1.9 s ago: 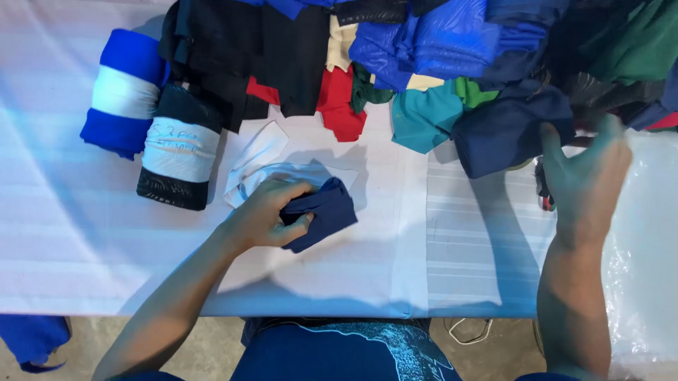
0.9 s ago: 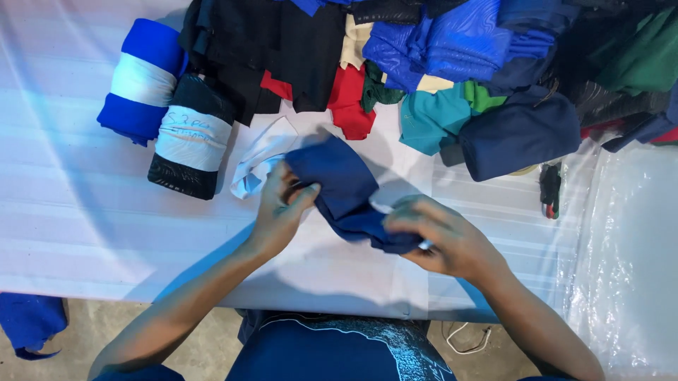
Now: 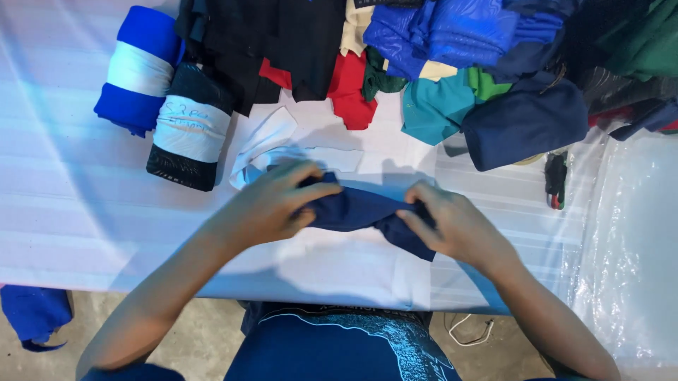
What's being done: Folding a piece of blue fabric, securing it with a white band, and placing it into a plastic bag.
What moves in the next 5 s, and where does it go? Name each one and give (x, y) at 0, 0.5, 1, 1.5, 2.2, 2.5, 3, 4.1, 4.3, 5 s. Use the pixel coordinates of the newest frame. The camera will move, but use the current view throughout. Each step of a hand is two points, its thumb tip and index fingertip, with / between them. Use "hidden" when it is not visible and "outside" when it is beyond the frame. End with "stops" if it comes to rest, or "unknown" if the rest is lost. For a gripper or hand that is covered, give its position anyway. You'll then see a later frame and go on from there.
navy blue fabric piece: (360, 210) (358, 219) (344, 215) (346, 194) (355, 201) (361, 221) (361, 221) (365, 211) stops
left hand: (310, 205)/(338, 188) (239, 217)/(257, 196) (228, 217)/(241, 188) (218, 151)/(211, 127) (251, 242)/(251, 240) (256, 251)/(250, 240) (259, 180)/(258, 154) (227, 163)/(222, 145) (231, 144)/(217, 129) (210, 151)/(213, 128)
right hand: (403, 218)/(407, 204) (454, 224)/(466, 208) (460, 234)/(458, 225) (485, 189)/(488, 181) (470, 252)/(478, 248) (474, 268)/(481, 262) (476, 218)/(482, 190) (513, 202)/(514, 190) (523, 184)/(532, 180) (501, 205)/(505, 178)

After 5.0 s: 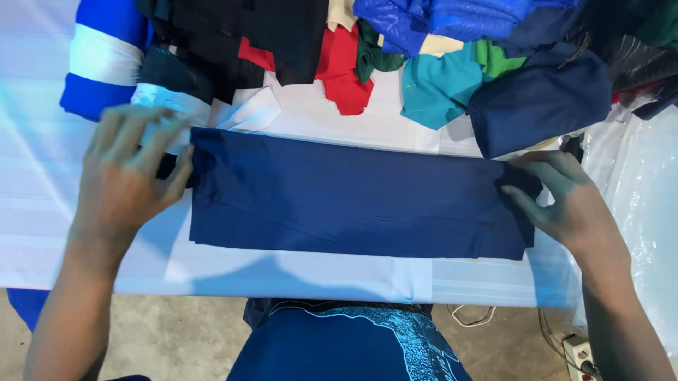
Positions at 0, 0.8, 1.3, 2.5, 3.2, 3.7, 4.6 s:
navy blue fabric piece: (360, 199) (364, 196) (370, 199) (367, 197) (366, 198) (360, 218) (364, 197)
black fabric roll with labeled white band: (172, 104) (140, 111) stops
left hand: (188, 143)/(189, 118) (238, 162)/(232, 140) (254, 213)/(257, 193) (240, 170)/(237, 162) (233, 244)/(229, 222) (234, 221)/(232, 185) (248, 130)/(257, 147)
right hand: (508, 191)/(513, 162) (503, 193)/(508, 177) (493, 221)/(490, 207) (506, 188)/(503, 174) (490, 254)/(500, 232) (488, 233)/(496, 214) (492, 185)/(502, 173)

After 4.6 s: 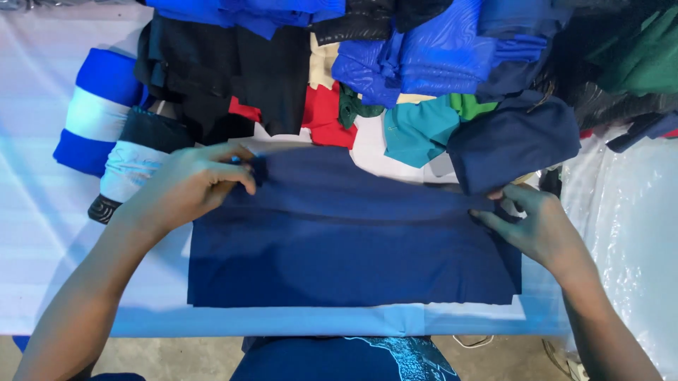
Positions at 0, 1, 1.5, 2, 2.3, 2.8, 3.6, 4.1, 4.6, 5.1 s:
left hand: (241, 178)/(250, 194) (241, 174)/(258, 157) (231, 218)/(240, 204) (206, 228)/(218, 196) (178, 194)/(196, 183) (226, 196)/(224, 167) (218, 200)/(223, 178) (265, 228)/(265, 187) (253, 257)/(245, 196) (217, 305)/(218, 297)
right hand: (479, 217)/(488, 205) (489, 204)/(495, 194) (512, 218)/(499, 206) (526, 208)/(522, 197) (526, 230)/(518, 225) (496, 223)/(503, 203) (517, 193)/(528, 178) (488, 213)/(495, 207) (459, 251)/(469, 208) (486, 296)/(489, 282)

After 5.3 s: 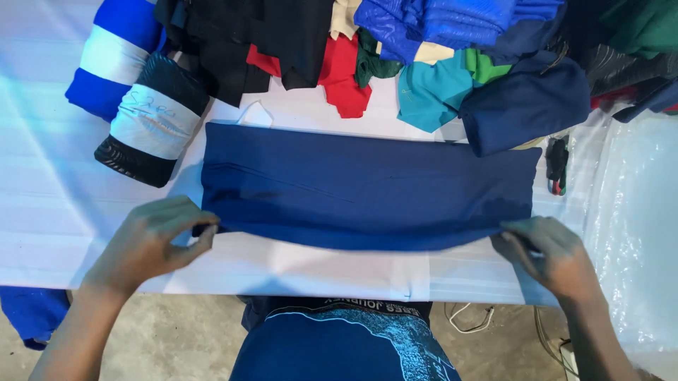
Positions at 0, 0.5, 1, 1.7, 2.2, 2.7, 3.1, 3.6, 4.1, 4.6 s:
navy blue fabric piece: (368, 193) (368, 184) (369, 181) (370, 180) (369, 179) (369, 176) (366, 176) (367, 179) stops
left hand: (216, 234)/(218, 223) (210, 211)/(210, 184) (208, 191)/(212, 183) (209, 185)/(204, 168) (202, 194)/(194, 169) (334, 226)/(340, 171) (317, 197)/(312, 142) (246, 170)/(241, 131) (222, 173)/(210, 172) (218, 167)/(212, 168)
right hand: (503, 243)/(505, 227) (516, 233)/(519, 216) (541, 216)/(540, 211) (533, 216)/(534, 209) (535, 220)/(541, 202) (393, 245)/(386, 204) (394, 204)/(398, 154) (459, 210)/(470, 165) stops

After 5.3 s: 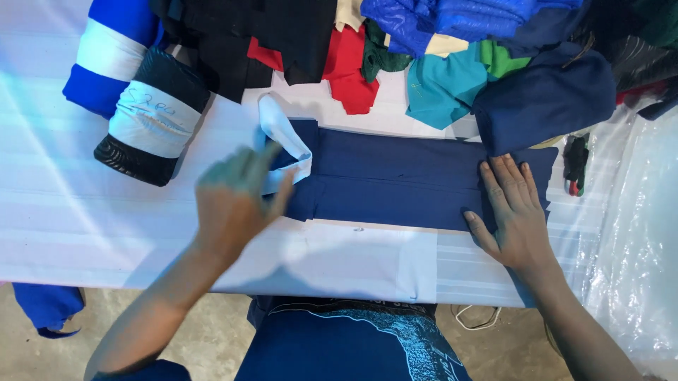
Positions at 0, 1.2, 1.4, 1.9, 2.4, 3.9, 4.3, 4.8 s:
navy blue fabric piece: (408, 181) (407, 180) (413, 180) (433, 181) (429, 182) (414, 199) (418, 206) (415, 190)
white fabric band: (286, 141) (210, 162) stops
left hand: (295, 170)/(275, 149) (278, 175)/(270, 171) (288, 170)/(280, 165) (365, 206)/(365, 178) (331, 177)/(348, 176) (354, 227)/(342, 212) (377, 240)/(378, 215) (341, 196)/(355, 196)
right hand: (466, 210)/(481, 164) (467, 211)/(481, 165) (467, 211)/(483, 165) (466, 210)/(480, 164) (461, 241)/(460, 226) (361, 149)/(351, 142) (365, 164)/(350, 145) (414, 208)/(411, 186)

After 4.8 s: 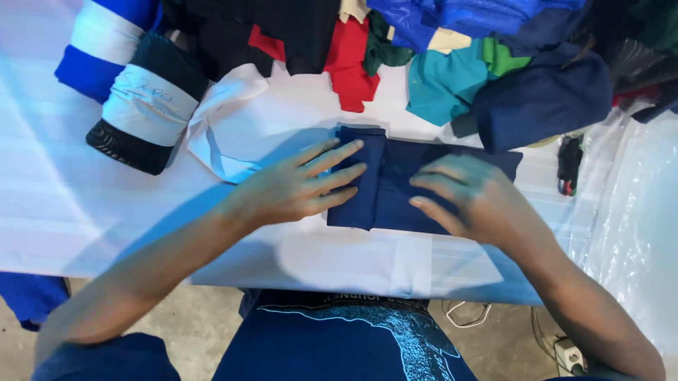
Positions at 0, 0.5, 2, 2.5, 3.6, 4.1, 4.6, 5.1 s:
navy blue fabric piece: (413, 186) (371, 193) (382, 196) (380, 196) (386, 199) (362, 180) (365, 170) (361, 171)
white fabric band: (210, 146) (210, 146) (210, 146) (210, 146) (210, 146) (210, 146) (210, 146) (228, 133)
left hand: (339, 191)/(353, 191) (307, 210)/(308, 203) (351, 245)/(366, 231) (344, 250)/(362, 237) (344, 207)/(371, 176) (323, 197)/(333, 176) (302, 231)/(325, 195) (243, 204)/(254, 189)
right hand: (412, 203)/(410, 182) (421, 209)/(426, 199) (416, 208)/(420, 192) (406, 220)/(407, 205) (417, 189)/(415, 163) (369, 117)/(367, 114) (387, 217)/(397, 191) (343, 253)/(340, 230)

